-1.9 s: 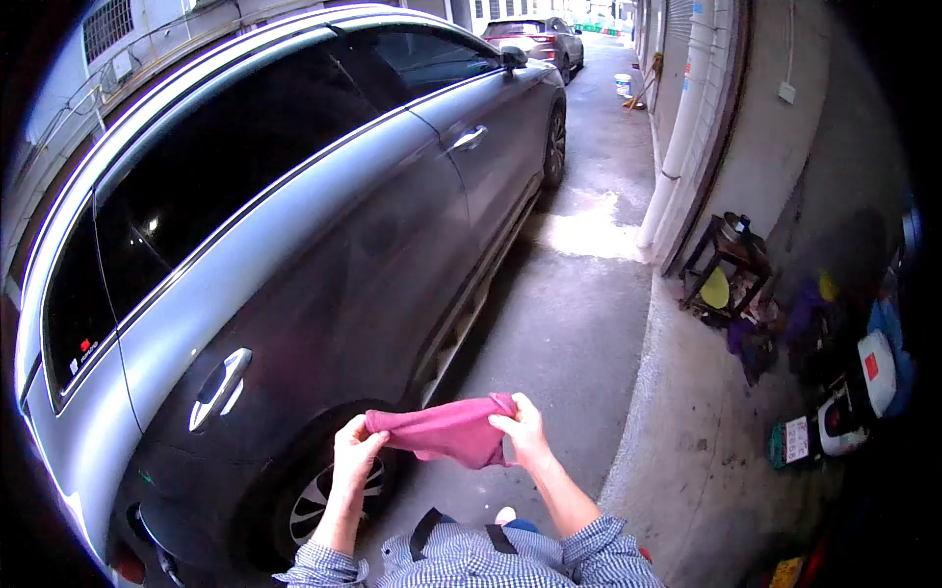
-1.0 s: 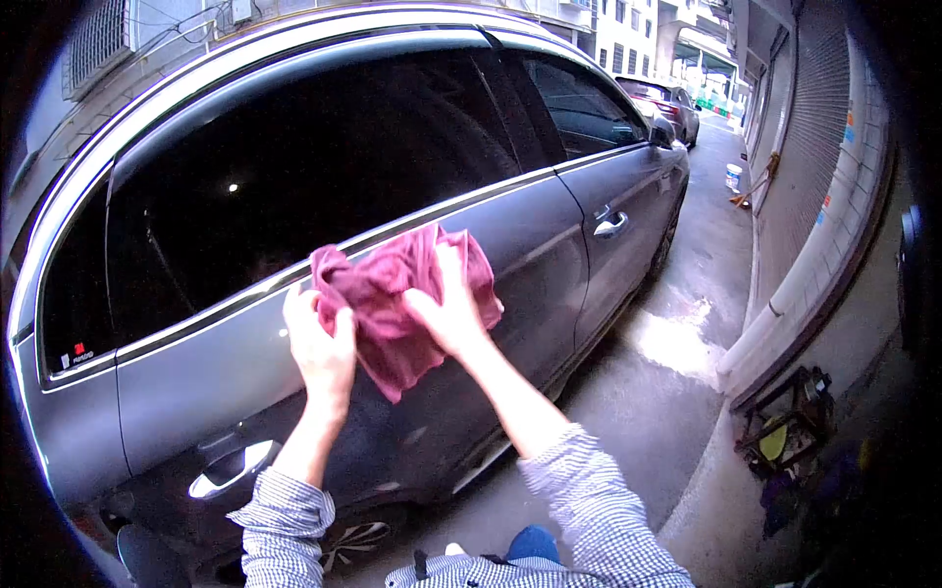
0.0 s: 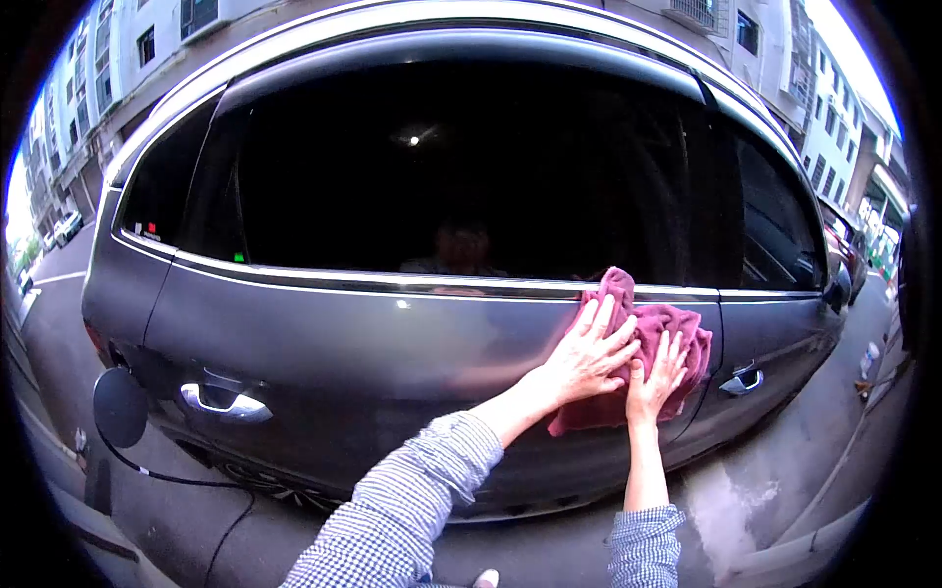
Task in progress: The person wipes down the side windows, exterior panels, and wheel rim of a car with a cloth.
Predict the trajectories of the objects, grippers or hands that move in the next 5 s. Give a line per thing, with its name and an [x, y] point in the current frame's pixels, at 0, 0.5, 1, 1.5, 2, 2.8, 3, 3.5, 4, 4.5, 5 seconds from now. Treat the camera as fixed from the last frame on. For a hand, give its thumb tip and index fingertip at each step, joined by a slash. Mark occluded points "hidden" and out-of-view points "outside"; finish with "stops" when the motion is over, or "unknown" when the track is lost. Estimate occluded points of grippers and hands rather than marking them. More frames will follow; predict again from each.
pink cloth: [640, 345] [454, 316] [436, 343] [643, 327] [673, 375] [441, 431] [435, 434] [619, 448] [651, 449] [501, 492] [472, 490]
left hand: [622, 385]/[638, 341] [386, 353]/[374, 309] [391, 387]/[361, 337] [628, 380]/[639, 326] [655, 414]/[685, 392] [402, 461]/[402, 447] [414, 464]/[407, 450] [593, 488]/[601, 464] [658, 476]/[680, 460] [474, 509]/[496, 503] [450, 514]/[476, 502]
right hand: [632, 360]/[666, 334] [388, 339]/[422, 280] [397, 380]/[419, 326] [641, 362]/[669, 324] [674, 393]/[704, 390] [420, 455]/[438, 435] [436, 462]/[437, 439] [617, 480]/[638, 449] [625, 457]/[651, 456] [472, 484]/[505, 496] [459, 489]/[486, 492]

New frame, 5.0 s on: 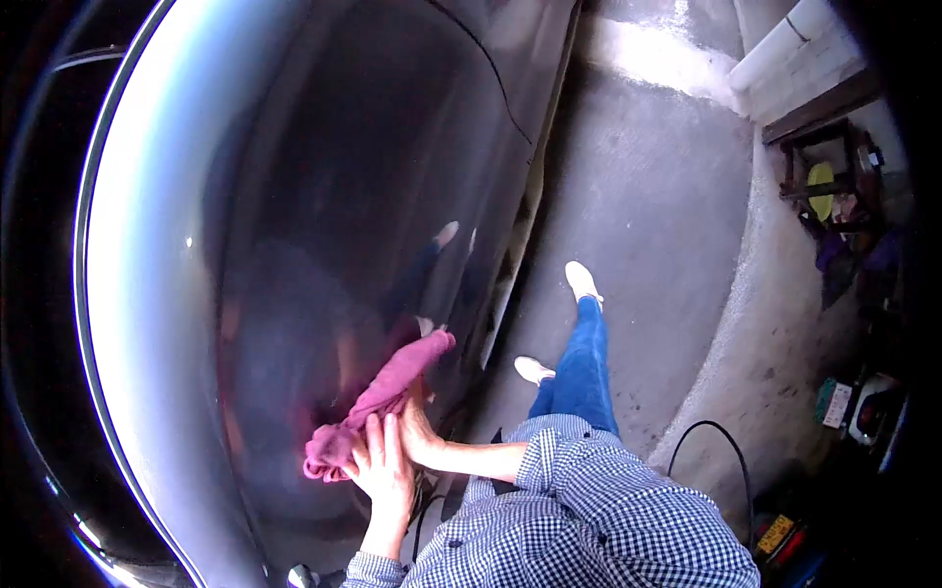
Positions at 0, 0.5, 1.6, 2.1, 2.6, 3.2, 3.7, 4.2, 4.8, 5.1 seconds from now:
pink cloth: [380, 400] [446, 205] [397, 290] [303, 133] outside outside outside outside outside [187, 35]
left hand: [392, 446]/[386, 418] [475, 297]/[467, 240] [417, 353]/[417, 311] [384, 197]/[314, 169] outside outside outside outside outside [182, 48]/[153, 32]
right hand: [377, 410]/[402, 368] [446, 251]/[467, 150] [418, 272]/[422, 253] [317, 152]/[269, 102] outside outside outside outside outside [199, 6]/outside

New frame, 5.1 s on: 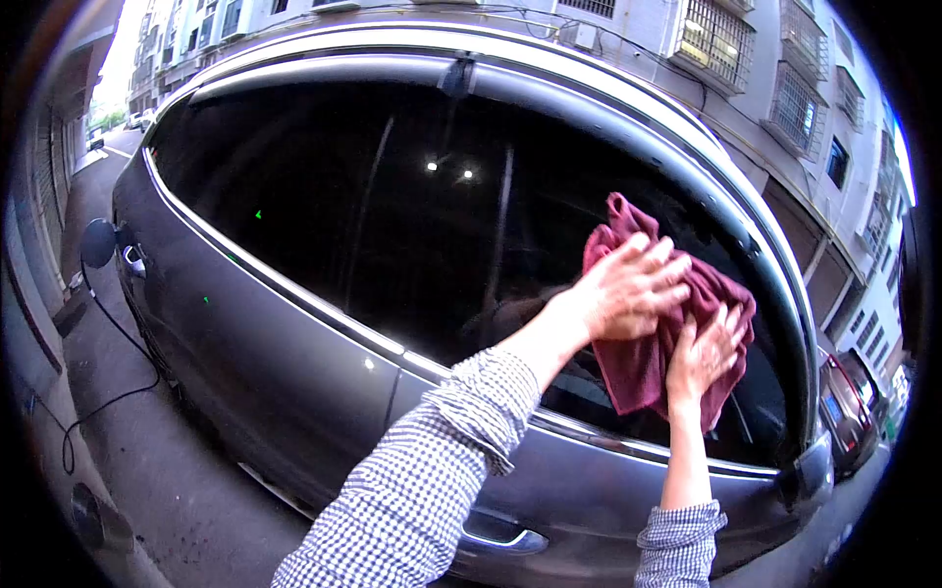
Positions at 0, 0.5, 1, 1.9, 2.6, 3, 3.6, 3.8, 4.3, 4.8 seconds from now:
pink cloth: [665, 316] [552, 203] [471, 238] [639, 407] [427, 177] [407, 149] [405, 310] [562, 199] [782, 300] [797, 367]
left hand: [655, 319]/[684, 289] [524, 181]/[538, 142] [425, 255]/[420, 209] [601, 436]/[628, 405] [385, 179]/[387, 137] [369, 147]/[368, 111] [346, 317]/[360, 275] [488, 195]/[490, 131] [780, 297]/[799, 256] [810, 367]/[821, 353]
right hand: [690, 320]/[726, 305] [566, 184]/[604, 152] [459, 234]/[481, 177] [643, 415]/[687, 379] [429, 185]/[452, 124] [388, 154]/[420, 99] [421, 305]/[427, 291] [597, 192]/[594, 175] [790, 308]/[813, 290] [811, 386]/[822, 378]

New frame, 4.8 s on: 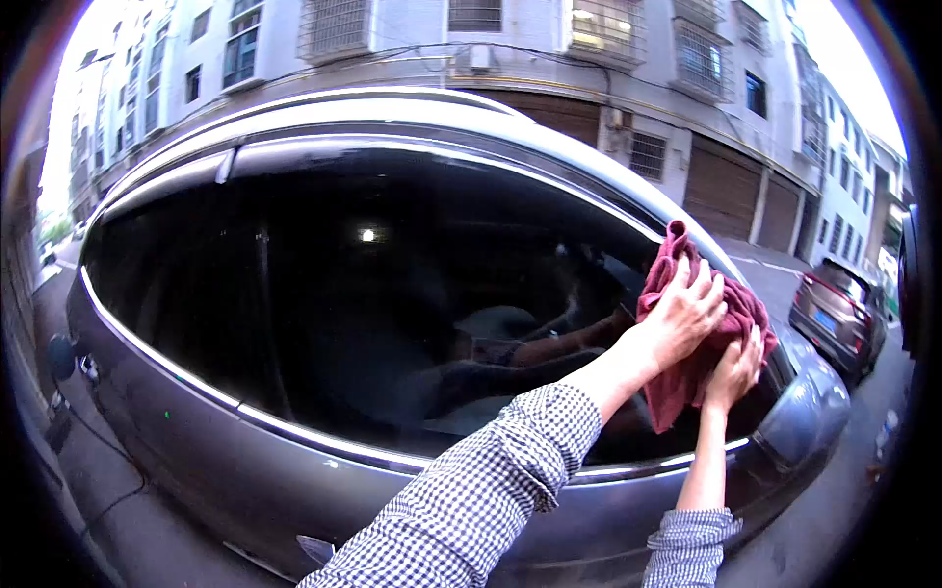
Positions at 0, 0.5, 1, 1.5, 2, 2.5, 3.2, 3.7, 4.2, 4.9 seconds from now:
pink cloth: [699, 326] [384, 189] [261, 175] [245, 178] [244, 186] [213, 216] [231, 251] [662, 231] [693, 467] outside
left hand: [709, 322]/[721, 298] [356, 185]/[361, 137] [229, 156]/[231, 140] [218, 164]/[220, 140] [212, 176]/[207, 150] [180, 242]/[165, 213] [190, 296]/[164, 240] [655, 260]/[633, 161] [651, 521]/[688, 468] outside
right hand: [736, 338]/[752, 322] [412, 172]/[442, 131] [250, 162]/[275, 125] [240, 154]/[261, 121] [233, 160]/[250, 122] [192, 216]/[190, 171] [211, 225]/[219, 148] [698, 212]/[707, 138] [719, 478]/[762, 418] outside

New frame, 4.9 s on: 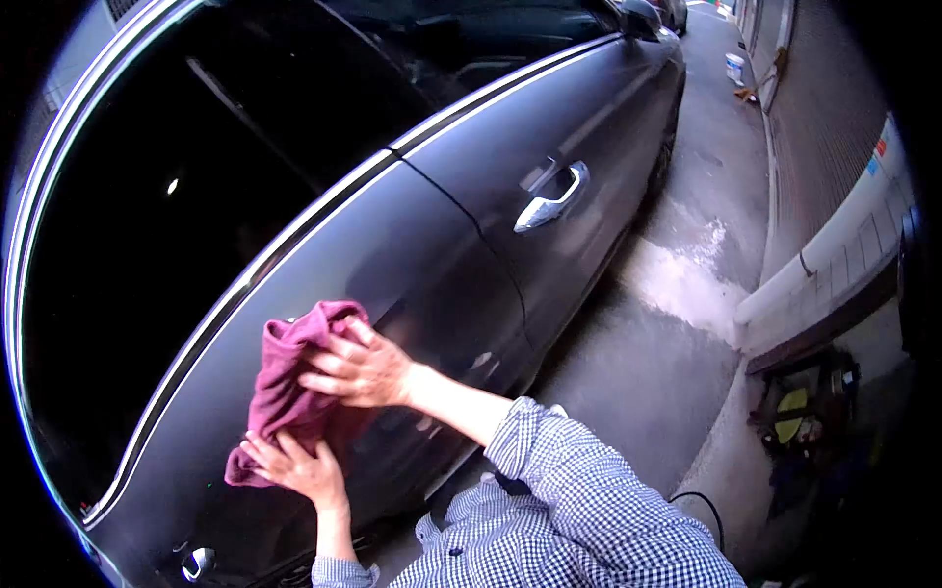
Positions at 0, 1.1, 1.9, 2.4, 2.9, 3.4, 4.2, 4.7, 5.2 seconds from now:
pink cloth: [299, 390] [420, 377] [587, 213] [545, 288] [559, 235] [622, 165] [582, 171] [604, 128] [618, 124]
left hand: [309, 435]/[274, 426] [405, 420]/[408, 402] [583, 259]/[585, 238] [543, 316]/[553, 292] [552, 281]/[555, 265] [627, 201]/[628, 185] [586, 219]/[590, 190] [592, 154]/[596, 116] [627, 133]/[627, 121]
right hand: [334, 393]/[305, 376] [440, 387]/[440, 357] [594, 210]/[597, 188] [543, 285]/[544, 276] [567, 236]/[565, 220] [624, 165]/[622, 148] [593, 186]/[590, 168] [616, 136]/[615, 108] [631, 129]/[633, 117]

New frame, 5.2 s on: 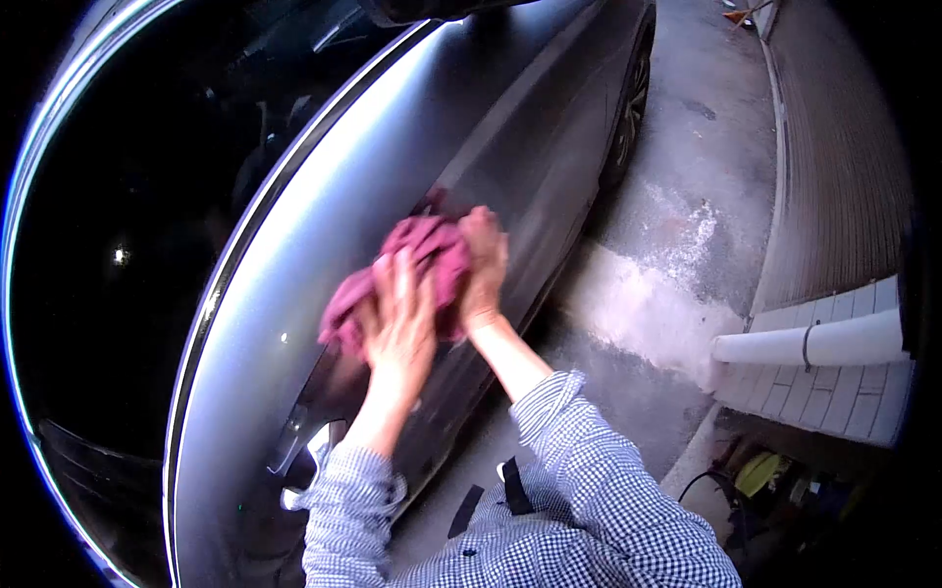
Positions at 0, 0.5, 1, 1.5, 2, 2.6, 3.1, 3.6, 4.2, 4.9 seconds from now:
pink cloth: [405, 282] [407, 355] [281, 377] [473, 208] [544, 139] [436, 336] [494, 141] [565, 91] [506, 174] [583, 47]
left hand: [416, 311]/[421, 273] [417, 389]/[426, 367] [296, 413]/[262, 389] [473, 253]/[471, 216] [556, 161]/[562, 137] [432, 385]/[431, 364] [492, 201]/[485, 173] [569, 120]/[574, 98] [514, 218]/[513, 193] [587, 89]/[579, 70]
right hand: [456, 253]/[465, 218] [455, 340]/[462, 305] [315, 376]/[301, 347] [499, 214]/[514, 181] [571, 138]/[582, 131] [455, 329]/[475, 305] [509, 126]/[527, 87] [584, 88]/[594, 75] [521, 171]/[537, 147] [593, 37]/[600, 19]

